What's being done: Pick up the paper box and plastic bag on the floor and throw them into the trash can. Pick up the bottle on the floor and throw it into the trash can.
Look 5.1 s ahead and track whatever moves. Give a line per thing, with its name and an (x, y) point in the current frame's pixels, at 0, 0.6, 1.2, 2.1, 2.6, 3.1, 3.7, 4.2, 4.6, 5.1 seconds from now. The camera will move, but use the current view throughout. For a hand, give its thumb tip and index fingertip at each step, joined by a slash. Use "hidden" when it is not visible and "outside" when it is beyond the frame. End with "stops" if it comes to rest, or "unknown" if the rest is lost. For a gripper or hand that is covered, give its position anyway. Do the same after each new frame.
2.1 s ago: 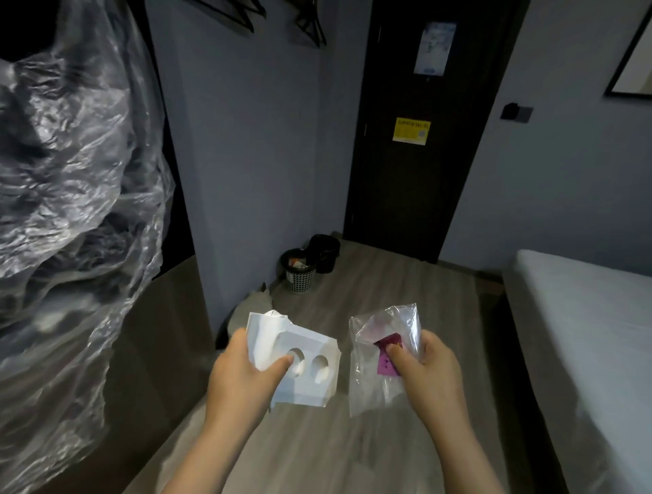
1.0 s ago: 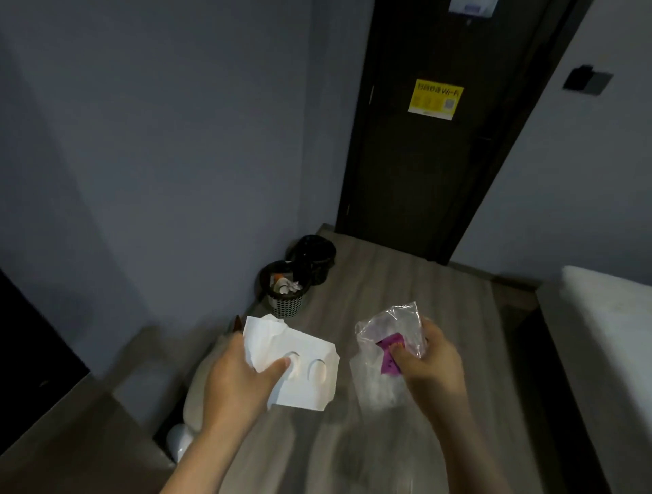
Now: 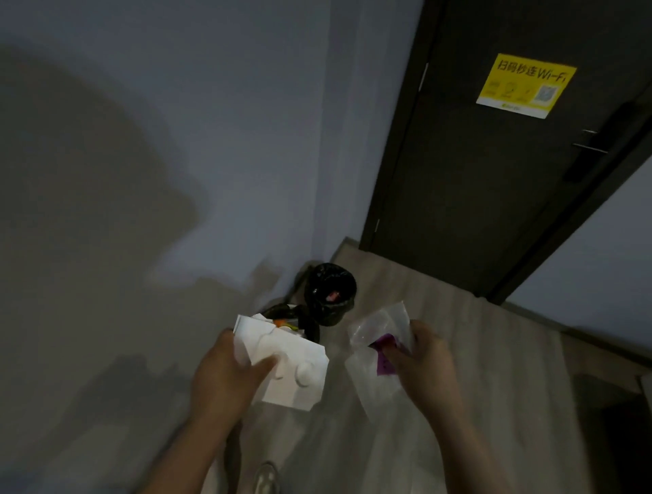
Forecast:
white paper box: (282, 362) (270, 302) (281, 309) (284, 337) (278, 331) (278, 331) (278, 331) (278, 331) (278, 331) hidden
clear plastic bag with magenta label: (379, 358) (346, 280) (338, 273) (331, 320) (302, 327) (289, 336) (290, 337) (290, 337) (290, 337) hidden
left hand: (276, 352)/(245, 338) (268, 272)/(252, 264) (281, 275)/(269, 273) (289, 318)/(277, 318) (272, 331)/(270, 334) (263, 341)/(260, 340) (261, 316)/(258, 317) (278, 280)/(270, 278) (250, 273)/(232, 270) outside
right hand: (383, 342)/(385, 339) (343, 256)/(344, 253) (337, 250)/(337, 246) (324, 297)/(326, 296) (303, 304)/(303, 300) (303, 318)/(303, 312) (300, 300)/(298, 298) (303, 264)/(296, 261) (264, 243)/(244, 239) (206, 481)/outside

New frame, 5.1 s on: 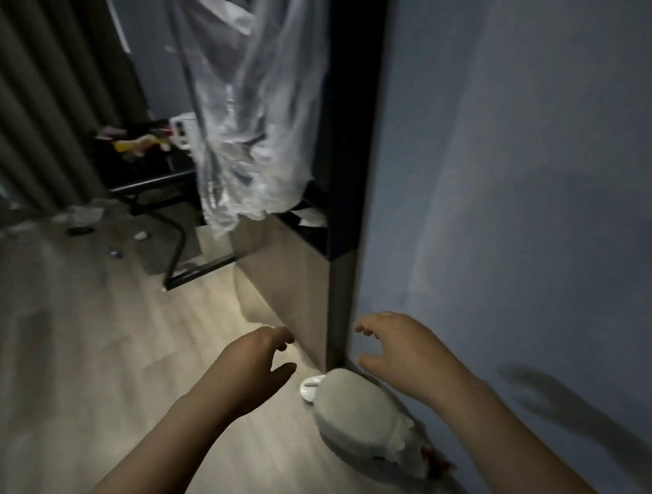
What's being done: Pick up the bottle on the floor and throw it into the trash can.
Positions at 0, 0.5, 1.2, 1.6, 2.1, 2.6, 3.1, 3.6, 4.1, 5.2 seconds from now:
left hand: (298, 359)/(299, 334) (12, 356)/(18, 331) outside outside outside outside outside outside outside outside
right hand: (353, 348)/(348, 319) (84, 326)/(86, 303) (43, 221)/(37, 211) (17, 205)/(14, 199) outside outside outside outside outside outside/(8, 143)

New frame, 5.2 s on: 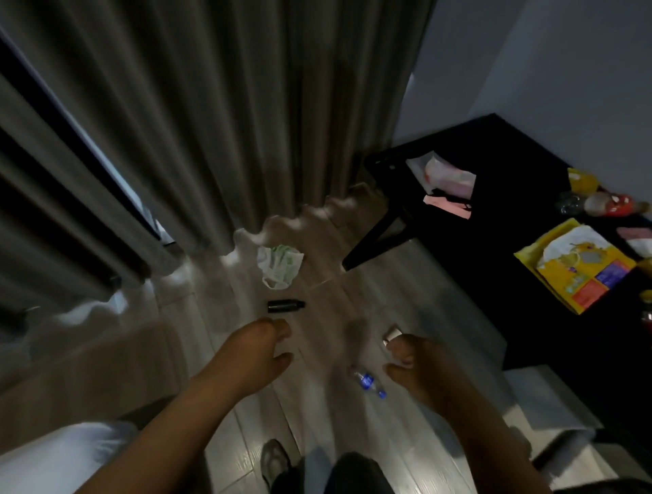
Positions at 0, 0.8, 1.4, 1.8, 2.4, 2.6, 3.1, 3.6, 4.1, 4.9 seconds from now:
clear bottle with blue label and cap: (367, 382) (367, 382) (367, 382) (367, 382) (367, 382) (366, 382) (348, 364) (328, 333) (329, 333) (342, 291)
dark bottle with black cap: (285, 306) (285, 306) (285, 306) (285, 306) (285, 306) (285, 306) (285, 306) (287, 304) (287, 314) (305, 263)
left hand: (297, 348)/(295, 325) (345, 280)/(345, 270) (326, 302)/(328, 299) (319, 318)/(322, 314) (314, 346)/(316, 342) (314, 350)/(316, 346) (310, 338)/(309, 335) (288, 316)/(286, 299) (287, 318)/(285, 305) (306, 271)/(300, 269)
right hand: (384, 368)/(386, 348) (414, 331)/(421, 325) (378, 348)/(387, 347) (367, 351)/(377, 350) (358, 379)/(369, 370) (358, 383)/(368, 371) (337, 359)/(351, 353) (318, 327)/(331, 322) (318, 328)/(331, 323) (331, 273)/(348, 275)

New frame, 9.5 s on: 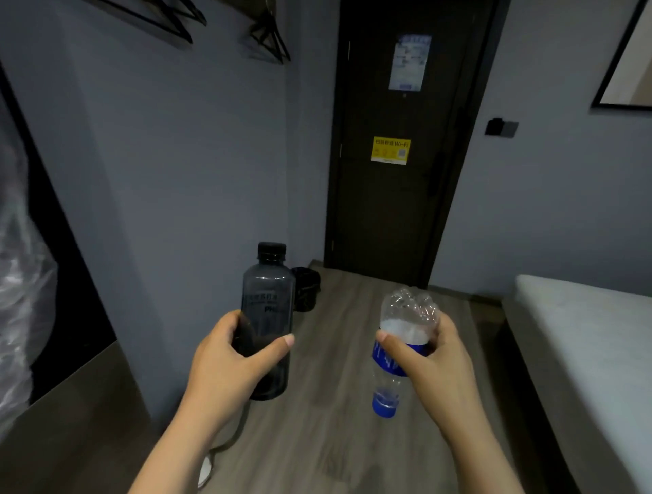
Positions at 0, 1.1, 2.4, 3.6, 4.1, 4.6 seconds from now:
clear bottle with blue label and cap: (401, 349) (370, 220) (337, 208) (316, 270) hidden hidden
dark bottle with black cap: (267, 322) (326, 201) (308, 198) (297, 268) hidden hidden
left hand: (290, 340)/(269, 326) (336, 206)/(326, 200) (313, 201)/(307, 198) (302, 267)/(295, 270) stops
right hand: (380, 337)/(412, 310) (363, 206)/(374, 209) (331, 204)/(334, 204) (312, 268)/(317, 270) (315, 273)/(319, 275) (318, 268)/(321, 270)

